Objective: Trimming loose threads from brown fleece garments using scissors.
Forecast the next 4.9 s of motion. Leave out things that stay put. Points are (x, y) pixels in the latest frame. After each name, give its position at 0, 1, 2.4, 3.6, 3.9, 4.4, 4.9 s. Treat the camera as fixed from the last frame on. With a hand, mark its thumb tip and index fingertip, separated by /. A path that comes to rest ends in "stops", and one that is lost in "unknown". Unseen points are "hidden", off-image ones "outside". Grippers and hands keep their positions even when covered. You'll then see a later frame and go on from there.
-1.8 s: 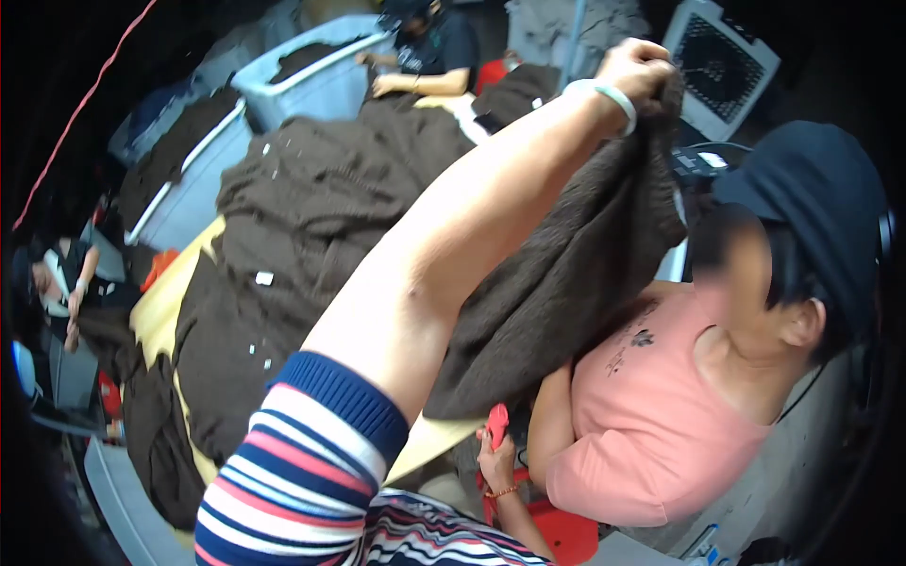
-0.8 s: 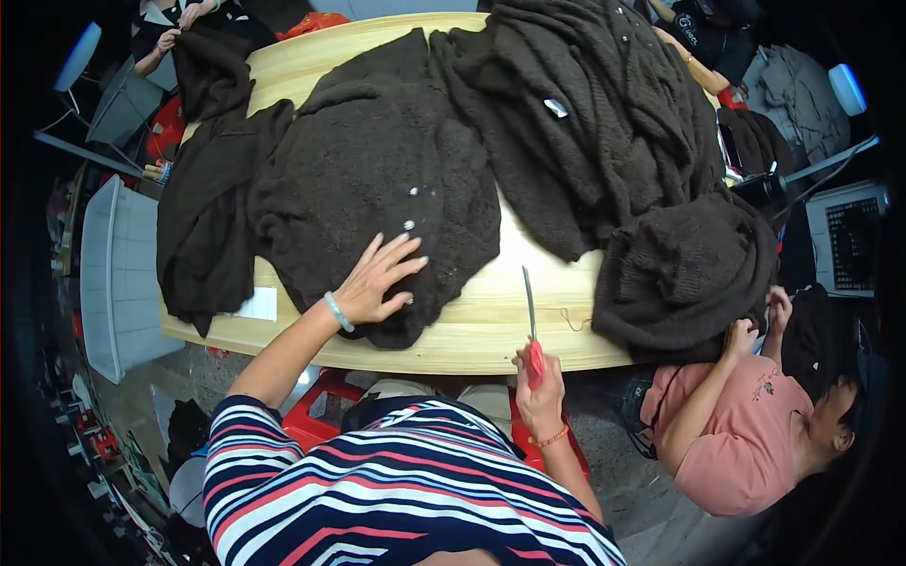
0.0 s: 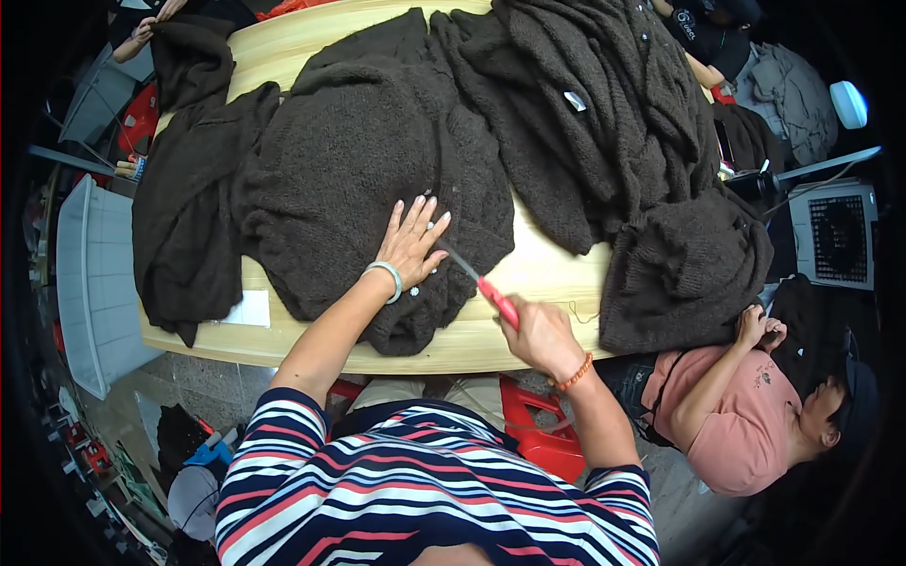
red-handled tool with long metal tip and hose: (493, 294) (515, 261) (494, 320) (513, 314) (485, 357) (512, 329) (492, 320)
brown fleece garment: (368, 198) (392, 186) (390, 193) (376, 208) (379, 205) (363, 212) (338, 214)
left hand: (442, 252)/(447, 215) (442, 199)/(442, 196) (436, 193)/(431, 192) (405, 283)/(388, 253) (402, 275)/(398, 274) (345, 306)/(337, 300) (265, 302)/(255, 285)
right hand: (500, 320)/(507, 316) (522, 283)/(530, 280) (510, 339)/(516, 330) (529, 331)/(526, 322) (506, 371)/(509, 366) (531, 346)/(527, 336) (515, 335)/(511, 325)

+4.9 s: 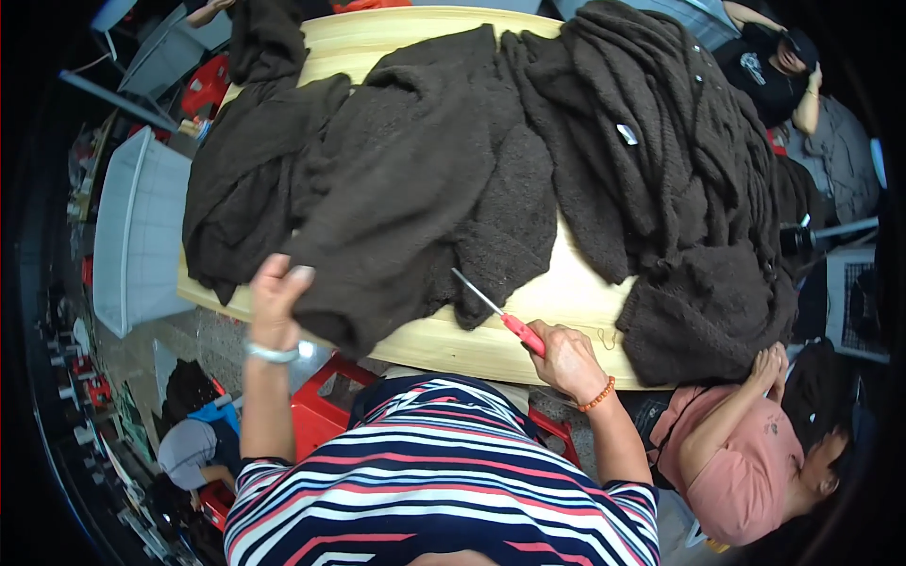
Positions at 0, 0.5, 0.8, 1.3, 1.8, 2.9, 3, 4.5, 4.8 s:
red-handled tool with long metal tip and hose: (517, 328) (515, 313) (515, 312) (577, 310) (593, 318) (580, 302) (575, 299) (527, 310) (550, 310)
brown fleece garment: (389, 205) (135, 229) (144, 206) (229, 192) stops
brown fleece garment: (507, 219) (507, 219) (507, 219) (429, 177) (461, 200) (413, 185) (410, 183) (422, 189) (433, 182)
right hand: (537, 346)/(534, 337) (532, 335)/(529, 323) (527, 333)/(525, 323) (573, 329)/(579, 323) (592, 333)/(596, 327) (581, 320)/(584, 312) (578, 318)/(581, 310) (546, 326)/(551, 318) (566, 329)/(573, 323)

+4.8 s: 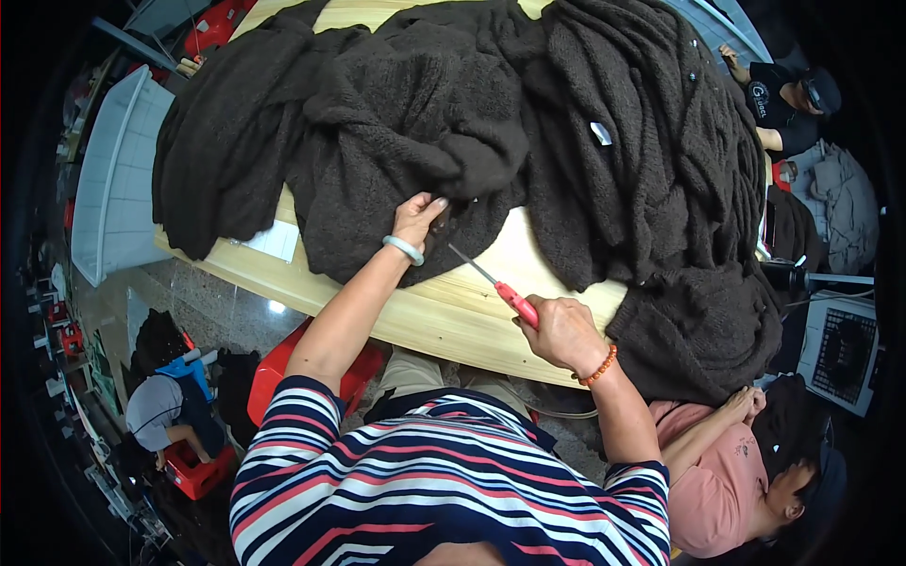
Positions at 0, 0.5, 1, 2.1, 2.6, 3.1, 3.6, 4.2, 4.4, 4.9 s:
red-handled tool with long metal tip and hose: (510, 297) (542, 306) (511, 318) (538, 298) (537, 216) (344, 109) (567, 119) (560, 223) (454, 146) (421, 115)
brown fleece garment: (411, 156) (413, 166) (407, 171) (406, 161) (395, 172) (383, 177) (442, 168) (472, 191) (460, 187) (435, 210)
left hand: (444, 199)/(444, 202) (437, 264)/(439, 227) (430, 237)/(429, 235) (456, 207)/(453, 205) (466, 280)/(461, 277) (398, 263)/(384, 249) (482, 316)/(486, 300) (439, 229)/(418, 217) (485, 276)/(478, 257) (385, 285)/(386, 281)
right hand: (524, 319)/(533, 315) (554, 326)/(554, 316) (524, 340)/(533, 337) (544, 317)/(552, 317) (535, 244)/(543, 235) (341, 153)/(371, 116) (563, 162)/(571, 118) (543, 260)/(557, 216) (451, 199)/(478, 159) (424, 152)/(428, 131)

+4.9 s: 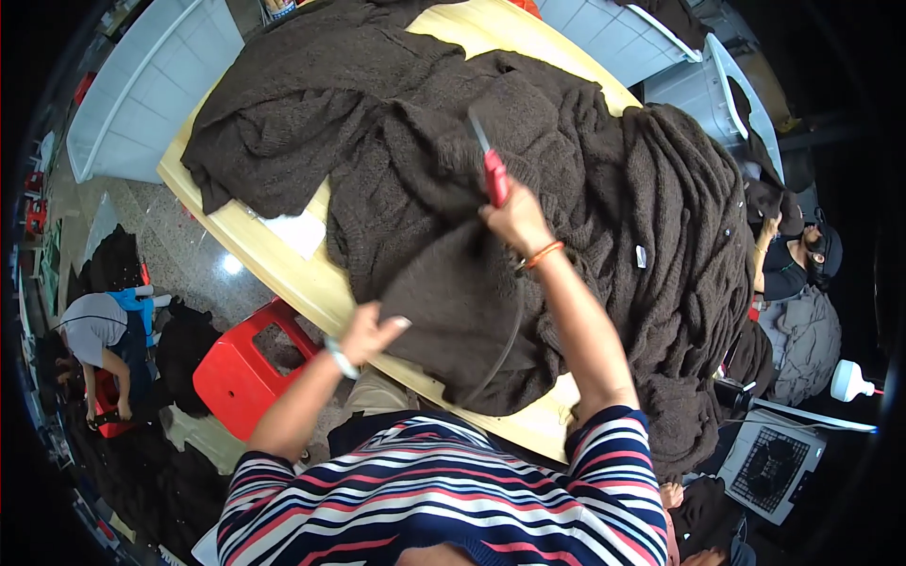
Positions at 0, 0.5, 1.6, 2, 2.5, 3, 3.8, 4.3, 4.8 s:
red-handled tool with long metal tip and hose: (494, 171) (612, 158) (529, 358) (523, 361) (532, 320) (515, 366) (528, 402) (586, 413) (636, 421)
brown fleece garment: (467, 262) (494, 242) (508, 264) (507, 252) (515, 244) (502, 248) (507, 257) (582, 424) (727, 475)
left hand: (405, 321)/(402, 314) (459, 317)/(456, 283) (457, 268)/(460, 265) (466, 277)/(465, 268) (480, 243)/(484, 235) (460, 270)/(460, 263) (421, 320)/(414, 267) (484, 427)/(513, 403) (669, 501)/(694, 492)
right hand: (484, 208)/(493, 188) (593, 172)/(602, 183) (534, 376)/(541, 372) (532, 378)/(536, 368) (535, 341)/(541, 337) (524, 384)/(531, 380) (537, 418)/(539, 413) (528, 436)/(538, 411) (671, 461)/(676, 475)

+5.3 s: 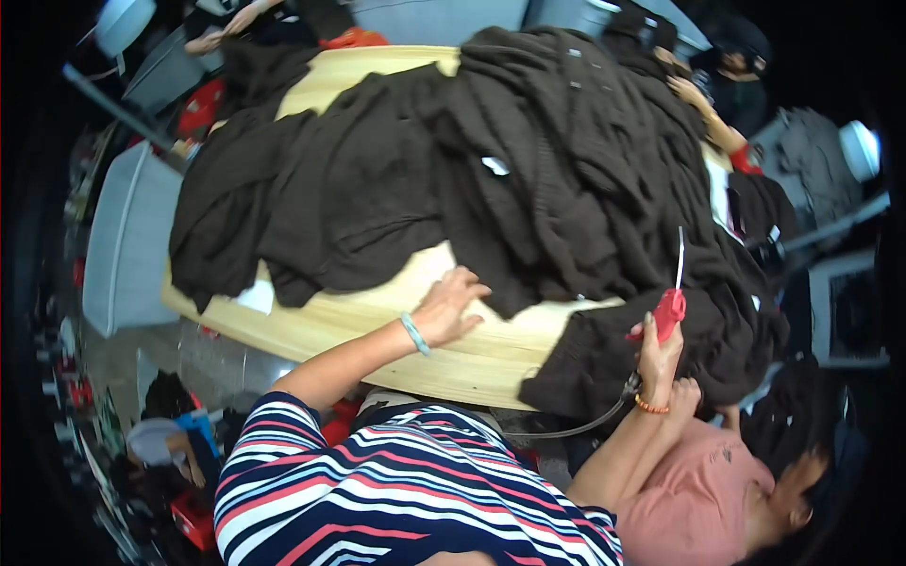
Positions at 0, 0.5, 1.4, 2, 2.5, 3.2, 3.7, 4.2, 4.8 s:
red-handled tool with long metal tip and hose: (668, 308) (478, 278) (509, 254) (438, 256) (366, 272) (401, 268) (410, 274) (372, 301) (409, 283)
brown fleece garment: (361, 191) (336, 198) (323, 179) (318, 181) (329, 182) (345, 168) (337, 173) (338, 183) (339, 182)
left hand: (476, 320)/(484, 288) (408, 272)/(405, 248) (274, 180)/(280, 179) (330, 224)/(316, 198) (327, 240)/(325, 235) (366, 215)/(363, 217) (343, 243)/(340, 232) (322, 235)/(329, 235) (345, 246)/(341, 237)
right hand: (649, 316)/(650, 314) (474, 295)/(474, 267) (498, 271)/(501, 254) (438, 273)/(439, 255) (378, 286)/(378, 272) (404, 285)/(413, 276) (413, 288)/(419, 278) (386, 311)/(391, 307) (415, 298)/(422, 287)

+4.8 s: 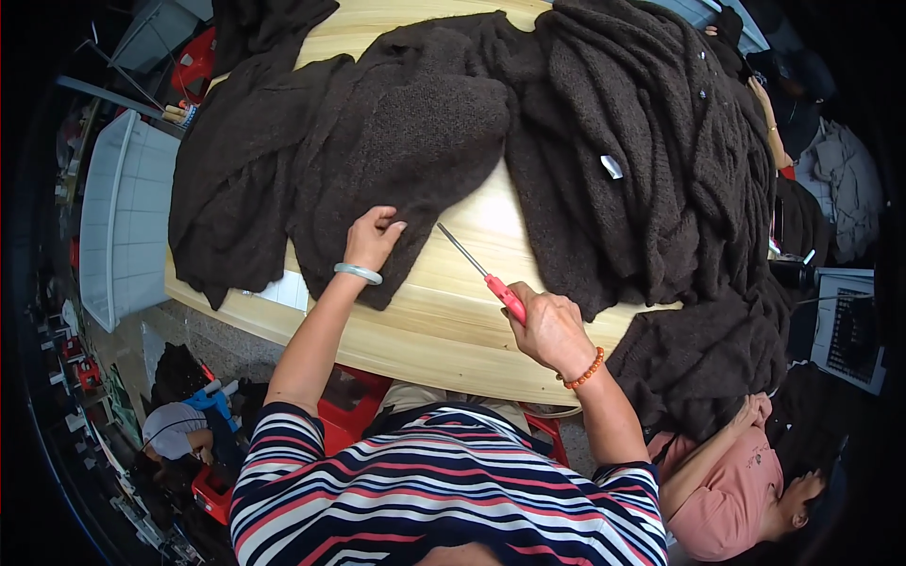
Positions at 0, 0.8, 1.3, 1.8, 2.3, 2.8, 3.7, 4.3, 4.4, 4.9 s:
red-handled tool with long metal tip and hose: (501, 291) (521, 287) (509, 279) (562, 281) (526, 279) (528, 280) (448, 204) (494, 287) (491, 287) (495, 259)
brown fleece garment: (403, 153) (404, 151) (406, 155) (426, 193) (421, 209) (419, 210) (436, 195) (434, 200) stops
left hand: (402, 227)/(395, 214) (434, 195)/(436, 186) (435, 209)/(441, 204) (531, 309)/(527, 314) (314, 251)/(291, 249) (442, 277)/(436, 259) (401, 201)/(394, 178) (421, 247)/(426, 217) (421, 260)/(427, 232) (399, 180)/(393, 175)
right hand: (510, 312)/(517, 297) (527, 308)/(532, 299) (521, 296)/(526, 295) (552, 299)/(554, 288) (529, 299)/(530, 283) (533, 301)/(534, 285) (462, 226)/(471, 220) (503, 308)/(510, 293) (503, 307)/(509, 294) (500, 279)/(504, 267)

